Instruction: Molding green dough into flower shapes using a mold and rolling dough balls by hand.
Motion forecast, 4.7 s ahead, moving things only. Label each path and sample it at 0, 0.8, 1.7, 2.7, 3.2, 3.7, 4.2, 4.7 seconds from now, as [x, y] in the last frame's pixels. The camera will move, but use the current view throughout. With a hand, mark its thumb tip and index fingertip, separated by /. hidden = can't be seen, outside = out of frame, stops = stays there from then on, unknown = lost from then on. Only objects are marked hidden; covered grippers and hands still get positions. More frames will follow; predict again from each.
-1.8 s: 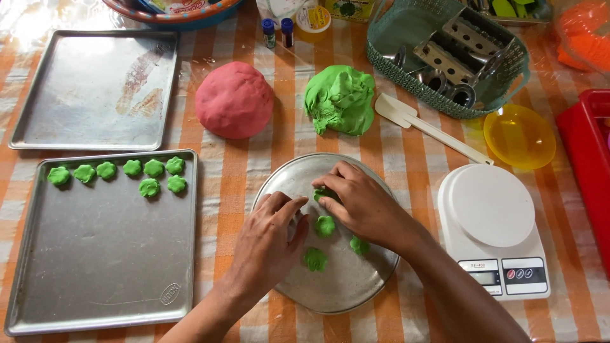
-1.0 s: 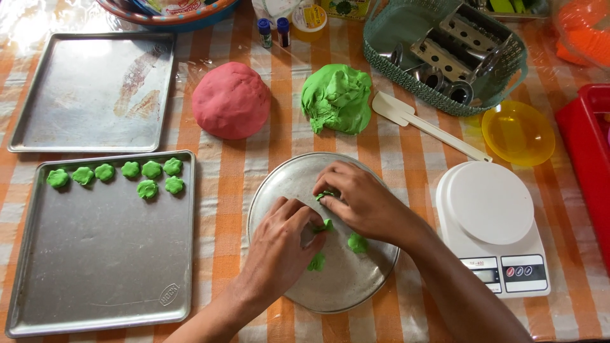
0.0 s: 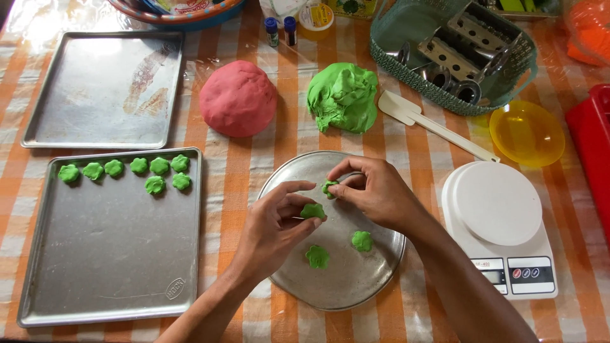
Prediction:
green dough flower: [330, 189] [252, 186] [130, 189] stops
green dough flower: [313, 212] [241, 199] [112, 190] stops
green dough flower: [317, 256] [317, 256] [317, 256] [317, 256] [317, 256] [313, 256] [313, 260] [296, 239]
green dough flower: [361, 241] [361, 241] [361, 241] [361, 241] [361, 241] [357, 241] [358, 250] [346, 226]
left hand: [319, 225]/[315, 189] [247, 209]/[241, 190] [97, 189]/[98, 179] [87, 185]/[89, 182] [259, 228]/[255, 221] [320, 268]/[320, 250] [318, 271]/[325, 244] [307, 246]/[308, 232]
right hand: [334, 192]/[328, 179] [246, 192]/[240, 181] [127, 188]/[117, 188] [120, 175]/[110, 180] [267, 184]/[271, 185] [356, 252]/[345, 227] [350, 260]/[345, 248] [334, 238]/[326, 227]

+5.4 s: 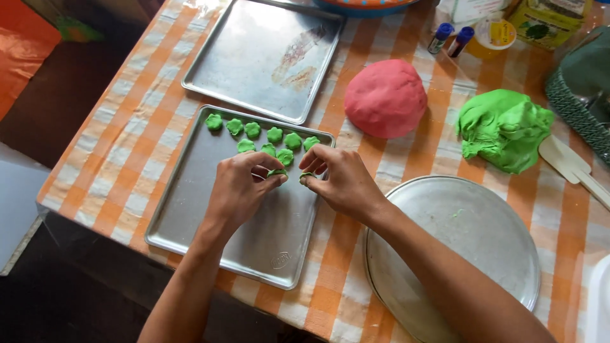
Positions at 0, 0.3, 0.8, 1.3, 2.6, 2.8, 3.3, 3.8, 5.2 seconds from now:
green dough flower: [306, 175] [301, 187] [300, 185] [308, 184] stops
left hand: [285, 177]/[284, 166] [287, 181]/[286, 169] [283, 176]/[277, 165] [341, 215]/[340, 207] [419, 276]/[420, 250] [412, 277]/[411, 260] [389, 282]/[404, 257] [381, 281]/[399, 256] [357, 285]/[371, 257]
right hand: [303, 180]/[299, 167] [302, 188]/[297, 180] [306, 188]/[304, 178] [371, 188]/[384, 195] [552, 298]/[537, 262] [429, 290]/[450, 248] [411, 315]/[423, 264] [446, 323]/[481, 265] outside/[435, 304]

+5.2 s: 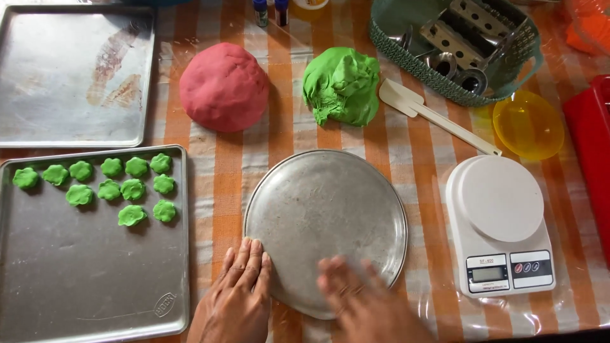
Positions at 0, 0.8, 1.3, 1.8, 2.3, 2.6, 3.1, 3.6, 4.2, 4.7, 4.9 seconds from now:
left hand: [263, 288]/[267, 254] [272, 278]/[275, 241] [267, 279]/[274, 247] [247, 289]/[268, 255] [263, 299]/[272, 273] [252, 296]/[264, 271] [256, 298]/[266, 270] [267, 298]/[270, 269] [264, 287]/[257, 267] [259, 292]/[262, 263] [268, 290]/[267, 273]
right hand: [324, 342]/[322, 281] [280, 213]/[292, 162] [298, 259]/[309, 200] [256, 253]/[266, 193] [338, 288]/[361, 218] [450, 175]/[445, 144] [542, 137]/[523, 112] [300, 329]/[299, 263] [324, 305]/[331, 239] [315, 261]/[344, 197] [303, 309]/[281, 269]

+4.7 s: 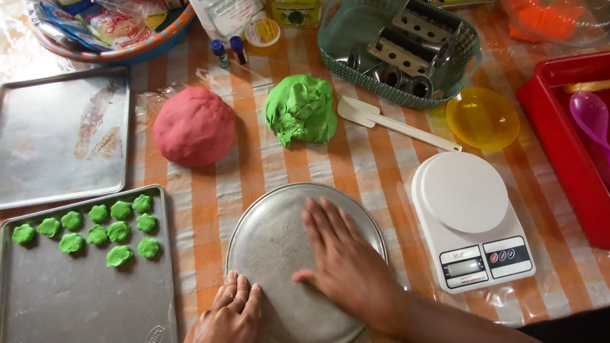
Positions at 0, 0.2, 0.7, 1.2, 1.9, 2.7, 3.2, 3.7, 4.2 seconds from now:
round metal plate: [308, 267] [308, 267] [308, 267] [308, 267] [308, 267] [308, 267] [293, 274] [269, 274] [260, 277]
left hand: [254, 316]/[255, 286] [257, 313]/[256, 296] [255, 312]/[254, 281] [258, 315]/[258, 290] [252, 312]/[246, 279] [262, 312]/[240, 287] [272, 339]/[249, 275] outside/[227, 266] [259, 302]/[246, 228]
right hand: [290, 278]/[305, 212] [284, 326]/[258, 289] [245, 298]/[237, 239] outside/[277, 331] [338, 333]/[346, 254] outside/[310, 326] [379, 336]/[353, 253] [344, 319]/[318, 249] [337, 230]/[322, 215]

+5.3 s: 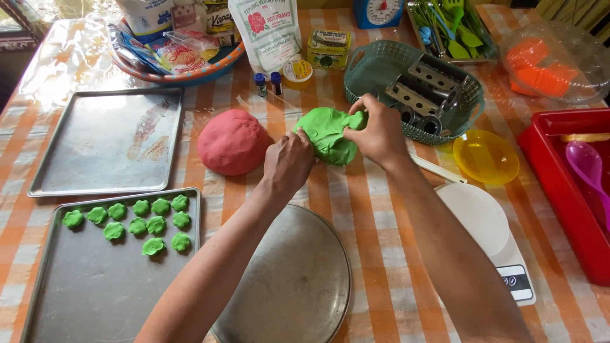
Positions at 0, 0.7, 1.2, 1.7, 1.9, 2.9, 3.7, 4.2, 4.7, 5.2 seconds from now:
small green dough ball: hidden hidden [361, 128] [385, 103] [370, 121] [353, 123] [332, 130] [350, 206] [325, 224] [320, 246]
left hand: [312, 162]/[296, 133] [330, 161]/[300, 143] [332, 152]/[307, 152] [337, 139]/[332, 132] [334, 134]/[333, 131] [350, 125]/[353, 115] [350, 117]/[354, 108] [336, 176]/[349, 145] [307, 200]/[314, 166] [310, 209]/[332, 179]
right hand: [345, 133]/[351, 116] [330, 139]/[337, 131] [353, 133]/[345, 124] [365, 108]/[361, 90] [359, 124]/[347, 106] [362, 92]/[342, 107] [336, 123]/[316, 122] [358, 172]/[349, 125] [333, 228]/[332, 174] [339, 249]/[337, 175]

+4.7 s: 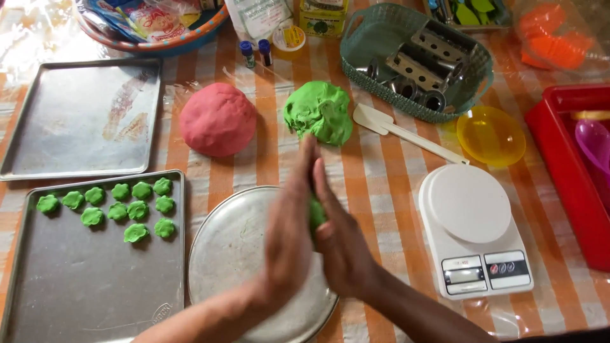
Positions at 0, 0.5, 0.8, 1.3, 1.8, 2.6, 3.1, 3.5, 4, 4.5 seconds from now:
small green dough ball: [315, 213] [309, 239] [307, 232] [322, 234] [305, 264] [558, 225] [510, 227] [436, 218] [453, 227] [435, 235]
white digital kitchen scale: [475, 230] [475, 230] [475, 230] [475, 230] [475, 230] [475, 230] [458, 218] [389, 213] stops
left hand: [295, 186]/[304, 146] [298, 197]/[324, 162] [288, 196]/[314, 147] [288, 205]/[319, 165] [286, 250]/[315, 178] [423, 216]/[418, 201] [426, 222]/[410, 185] [369, 225]/[347, 177] [359, 236]/[344, 176] [362, 230]/[344, 179]
right hand: [323, 219]/[323, 156] [328, 246]/[329, 158] [318, 254]/[321, 172] [316, 214]/[328, 145] [311, 303]/[294, 208] [522, 212]/[525, 197] [491, 222]/[494, 207] [424, 210]/[428, 194] [421, 226]/[433, 196] [399, 245]/[430, 191]

